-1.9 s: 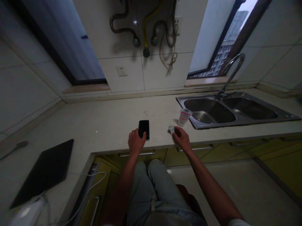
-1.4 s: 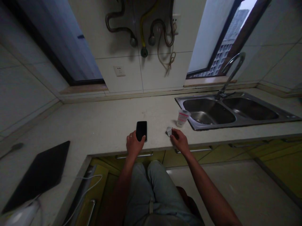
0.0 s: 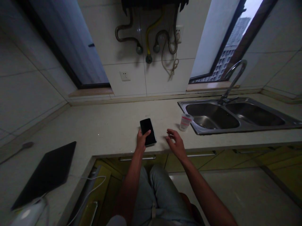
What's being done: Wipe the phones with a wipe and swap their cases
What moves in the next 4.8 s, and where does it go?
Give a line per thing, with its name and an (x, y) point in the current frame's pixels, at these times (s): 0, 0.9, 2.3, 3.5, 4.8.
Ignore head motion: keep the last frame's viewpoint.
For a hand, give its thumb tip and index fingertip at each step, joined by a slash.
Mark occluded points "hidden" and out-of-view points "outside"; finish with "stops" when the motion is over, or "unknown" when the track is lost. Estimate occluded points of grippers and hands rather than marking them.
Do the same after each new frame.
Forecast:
left hand: (151, 131)/(147, 128) (143, 127)/(145, 128) (145, 127)/(152, 130) (141, 126)/(155, 126) (151, 129)/(151, 129)
right hand: (166, 137)/(167, 130) (152, 141)/(153, 139) (154, 144)/(152, 140) (157, 144)/(154, 141) (159, 144)/(160, 139)

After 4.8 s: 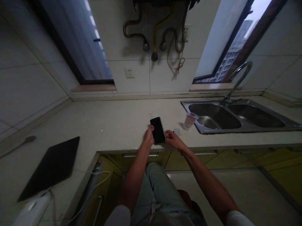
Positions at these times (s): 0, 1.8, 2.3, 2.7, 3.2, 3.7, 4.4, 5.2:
white smartphone: (158, 130) (157, 129) (159, 126) (156, 126) (157, 130) (151, 131) (143, 133) (144, 133)
teal phone case: hidden (158, 130) (160, 126) (159, 127) (163, 126) (167, 125) (165, 130) (162, 132)
left hand: (155, 126)/(155, 127) (155, 124)/(157, 125) (167, 135)/(154, 124) unknown
right hand: (164, 141)/(164, 136) (163, 141)/(162, 136) (166, 139)/(162, 134) (163, 137)/(159, 130) (166, 132)/(163, 128) (173, 133)/(174, 131) (168, 137)/(170, 131) (166, 142)/(167, 134)

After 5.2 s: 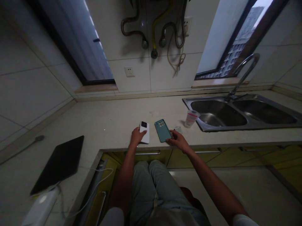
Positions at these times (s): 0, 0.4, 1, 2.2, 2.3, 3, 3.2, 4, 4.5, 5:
white wipe: (177, 129) (177, 129) (177, 129) (177, 129) (177, 129) (178, 127) (178, 131) (174, 132) (171, 133) (177, 141)
clear container with pink label: (191, 119) (191, 119) (191, 119) (191, 119) (191, 119) (191, 119) (191, 119) (191, 119) (191, 123) (184, 132)
left hand: (146, 131)/(143, 131) (145, 131)/(139, 130) (146, 135)/(137, 129) (160, 131)/(153, 123) (158, 131)/(155, 123) (158, 131)/(158, 126) (169, 130)/(168, 126) (169, 126)/(172, 125) (176, 127)/(173, 127) (169, 130)/(171, 133)
right hand: (167, 140)/(168, 132) (167, 140)/(168, 132) (167, 140)/(167, 132) (168, 140)/(169, 135) (166, 142)/(167, 138) (182, 126)/(180, 127) (184, 125)/(180, 128) (196, 116)/(207, 107) (196, 120)/(196, 118) (185, 130)/(187, 129)

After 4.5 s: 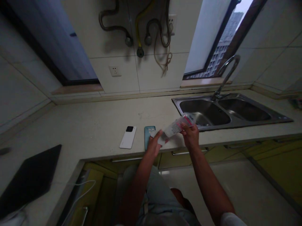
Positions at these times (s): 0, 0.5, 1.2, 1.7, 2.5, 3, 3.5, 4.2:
white wipe: (159, 137) (165, 145) (161, 146) (159, 142) (160, 145) (157, 143) (159, 145) (153, 144)
clear container with pink label: (178, 126) (171, 136) (172, 136) (188, 127) (168, 136) (172, 135) (171, 135) (179, 124)
left hand: (162, 131)/(161, 131) (156, 135)/(160, 136) (154, 137)/(159, 140) (156, 136)/(160, 134) (154, 136)/(161, 133) (153, 137)/(158, 132) (153, 138)/(157, 134) (147, 139)/(150, 137)
right hand: (182, 123)/(182, 121) (172, 135)/(174, 133) (180, 132)/(177, 130) (192, 125)/(191, 122) (168, 136)/(169, 130) (180, 130)/(177, 125) (168, 135)/(172, 128) (178, 120)/(180, 118)

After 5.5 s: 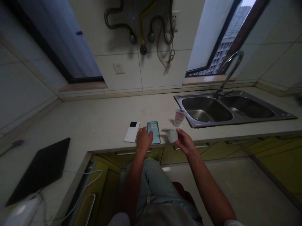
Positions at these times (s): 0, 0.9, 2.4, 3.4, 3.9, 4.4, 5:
white wipe: (171, 135) (168, 131) (158, 137) (154, 125) (155, 139) (162, 139) (161, 122)
left hand: (152, 131)/(150, 130) (148, 127)/(151, 129) (148, 125)/(157, 122) (152, 125)/(159, 123) (149, 126)/(158, 124) (149, 125)/(159, 123) (152, 125)/(159, 123)
right hand: (176, 129)/(175, 131) (173, 126)/(170, 125) (155, 158)/(154, 144) (148, 134)/(148, 124) (150, 155)/(149, 140) (159, 155)/(159, 140) (153, 131)/(154, 122)

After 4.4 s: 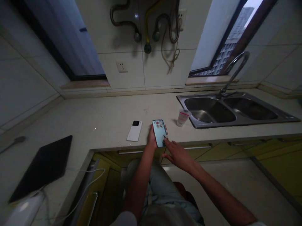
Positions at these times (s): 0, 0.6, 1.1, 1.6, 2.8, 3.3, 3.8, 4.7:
teal phone case: (160, 133) (159, 133) (159, 132) (160, 134) (160, 133) (161, 141) (160, 134) (158, 134)
white wipe: (166, 139) (164, 122) (157, 135) (173, 138) (166, 131) (164, 136) (161, 142) (157, 144)
right hand: (163, 155)/(162, 139) (157, 131)/(158, 122) (157, 145)/(154, 135) (173, 139)/(172, 136) (158, 146)/(160, 133) (149, 134)/(150, 124) (158, 162)/(154, 146) (158, 152)/(151, 151)

